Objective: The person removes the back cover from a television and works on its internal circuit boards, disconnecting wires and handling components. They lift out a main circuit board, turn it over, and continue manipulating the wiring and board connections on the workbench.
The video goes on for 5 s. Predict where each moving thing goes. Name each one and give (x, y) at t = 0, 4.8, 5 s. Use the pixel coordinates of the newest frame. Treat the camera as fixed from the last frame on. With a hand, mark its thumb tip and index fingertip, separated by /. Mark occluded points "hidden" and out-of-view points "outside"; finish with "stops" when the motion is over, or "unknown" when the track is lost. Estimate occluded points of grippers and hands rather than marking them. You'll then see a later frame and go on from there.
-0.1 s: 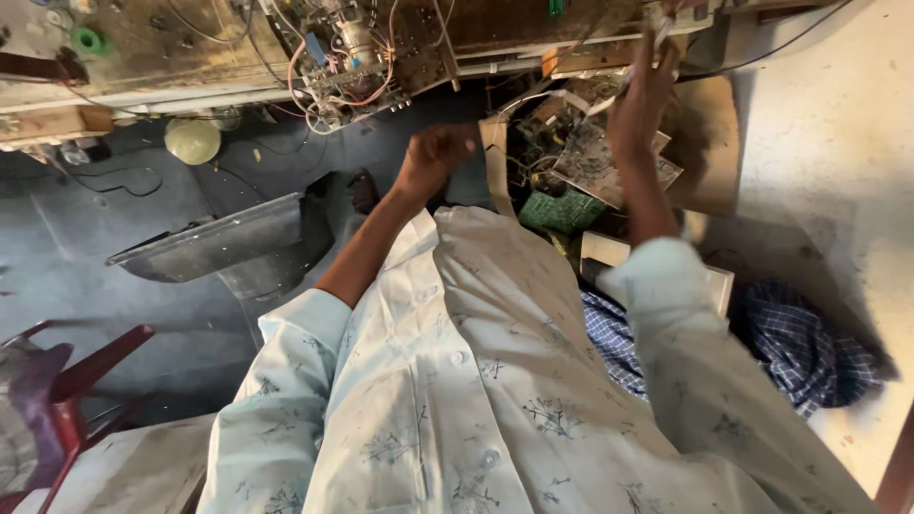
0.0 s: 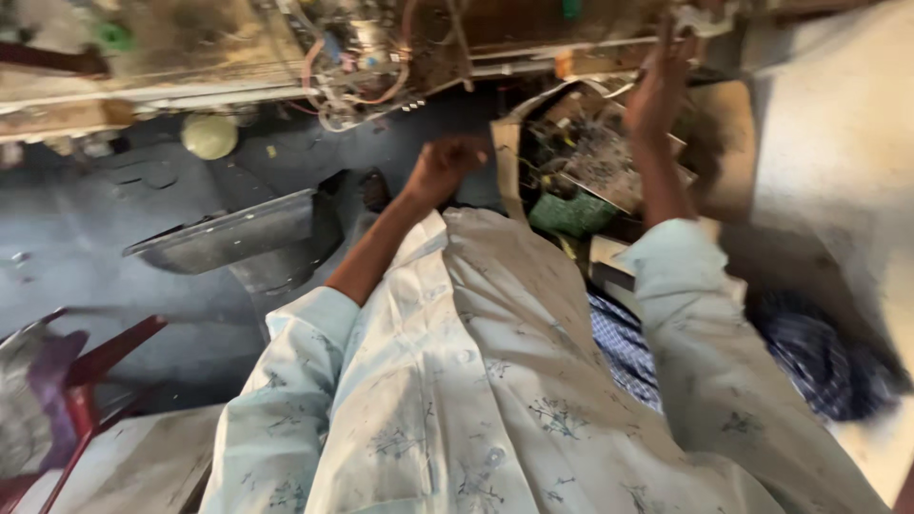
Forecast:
right hand: (656, 53)/outside (399, 222)/(392, 185) (366, 233)/(351, 199)

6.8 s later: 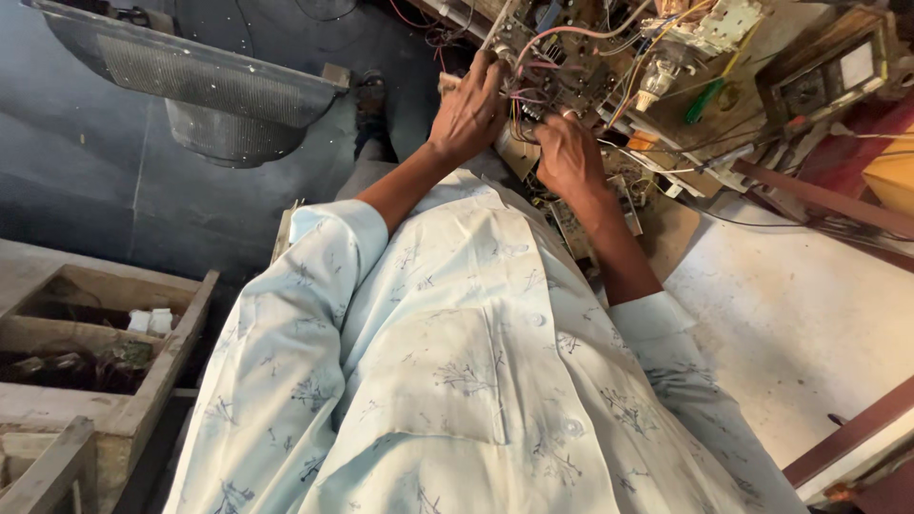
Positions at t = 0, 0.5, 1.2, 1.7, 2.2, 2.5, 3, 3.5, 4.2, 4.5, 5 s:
large yellow-brown main circuit board: (557, 60) (551, 57) (550, 52) (554, 54) (554, 57) (553, 52) (548, 53) (545, 47) (538, 48) stops
small tube-socket circuit board with wires: (448, 83) (442, 84) (434, 86) hidden hidden hidden (442, 94) (446, 99) (439, 103) stops
left hand: (502, 102)/(503, 64) (520, 98)/(494, 21) (514, 97)/(501, 21) (524, 95)/(509, 31) (527, 95)/(505, 28) (518, 98)/(505, 29) (519, 97)/(498, 22) (524, 88)/(503, 22) (514, 92)/(492, 23) (505, 94)/(486, 22) (508, 96)/(482, 20)
right hand: (545, 149)/(545, 141) (521, 127)/(529, 108) (515, 93)/(530, 78) (538, 89)/(535, 74) (535, 97)/(541, 73) (544, 92)/(537, 65) (521, 100)/(536, 95) (533, 93)/(531, 68) (521, 86)/(516, 73) (524, 77)/(528, 77) (508, 99)/(518, 91)

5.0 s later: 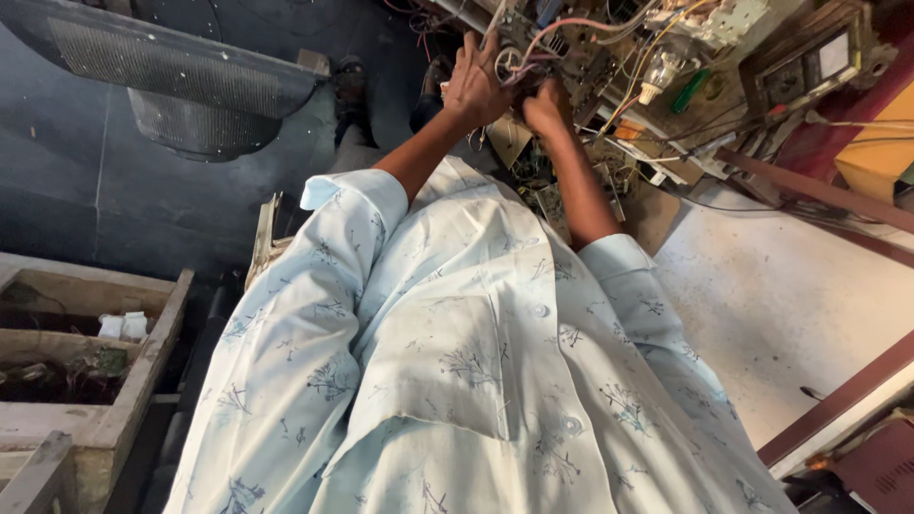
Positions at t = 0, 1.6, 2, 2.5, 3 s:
large yellow-brown main circuit board: (560, 43) (524, 72) (518, 83) (526, 88) (530, 96)
small tube-socket circuit board with wires: (446, 90) (418, 152) (421, 156) (437, 155) (438, 151)
left hand: (519, 88)/(495, 9) (479, 106)/(464, 66) (483, 106)/(458, 65) (493, 96)/(465, 59) (495, 91)/(472, 53)

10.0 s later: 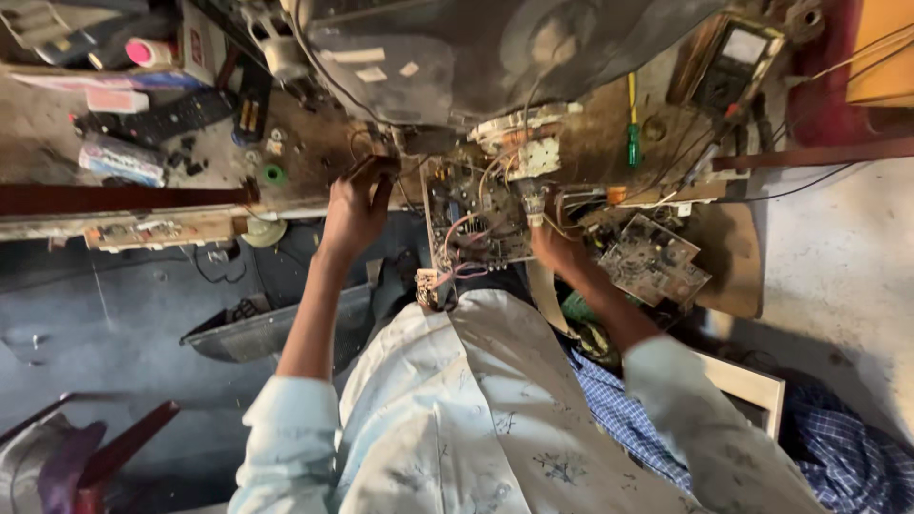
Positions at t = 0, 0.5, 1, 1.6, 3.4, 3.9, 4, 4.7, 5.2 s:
large yellow-brown main circuit board: (478, 217) (478, 217) (478, 217) (478, 217) (478, 217) (489, 208) (490, 210) (438, 304) (362, 417)
small tube-socket circuit board with wires: (427, 288) (427, 288) (427, 288) (427, 288) (427, 288) (429, 285) (433, 284) (460, 371) (463, 505)
black rubber anode cap with cable: (551, 39) (551, 39) (581, 4) (576, 47) (558, 93) (669, 237) (646, 271) (555, 285) (468, 326)
left hand: (388, 176)/(397, 165) (495, 120)/(507, 81) (523, 47)/(538, 10) (537, 64)/(551, 18) (384, 119)/(377, 125) (448, 212)/(440, 217) (446, 215)/(439, 220) (401, 341)/(396, 344) outside/(362, 501)
right hand: (534, 215)/(535, 177) (610, 56)/(589, 2) (603, 20)/(592, 0) (586, 60)/(593, 38) (547, 137)/(585, 121) (659, 252)/(669, 257) (658, 249)/(659, 255) (561, 288)/(549, 289) (490, 341)/(457, 322)

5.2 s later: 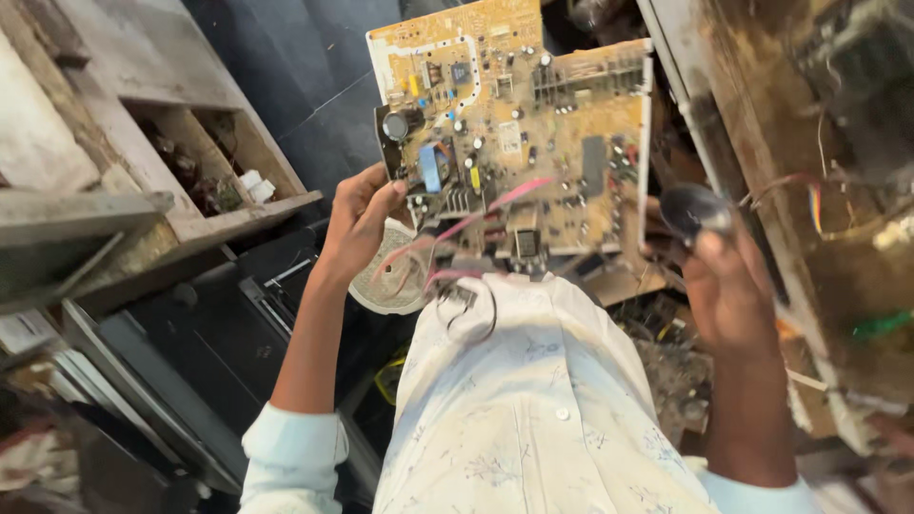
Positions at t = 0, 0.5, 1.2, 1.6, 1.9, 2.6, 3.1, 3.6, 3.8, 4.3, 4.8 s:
large yellow-brown main circuit board: (514, 143) (414, 106) outside outside outside outside outside outside outside outside outside
small tube-socket circuit board with wires: (454, 297) (375, 280) (172, 223) (218, 156) (211, 113) (104, 23) outside outside outside outside hidden
black rubber anode cap with cable: (695, 214) (604, 161) (538, 50) outside outside outside outside hidden hidden hidden hidden
left hand: (401, 181)/(415, 187) (323, 172)/(333, 190) (162, 113)/(186, 128) (191, 55)/(215, 93) (186, 28)/(212, 58) outside outside outside outside outside outside
right hand: (710, 244)/(687, 201) (620, 186)/(608, 149) (547, 83)/(529, 64) outside outside outside outside outside outside outside outside

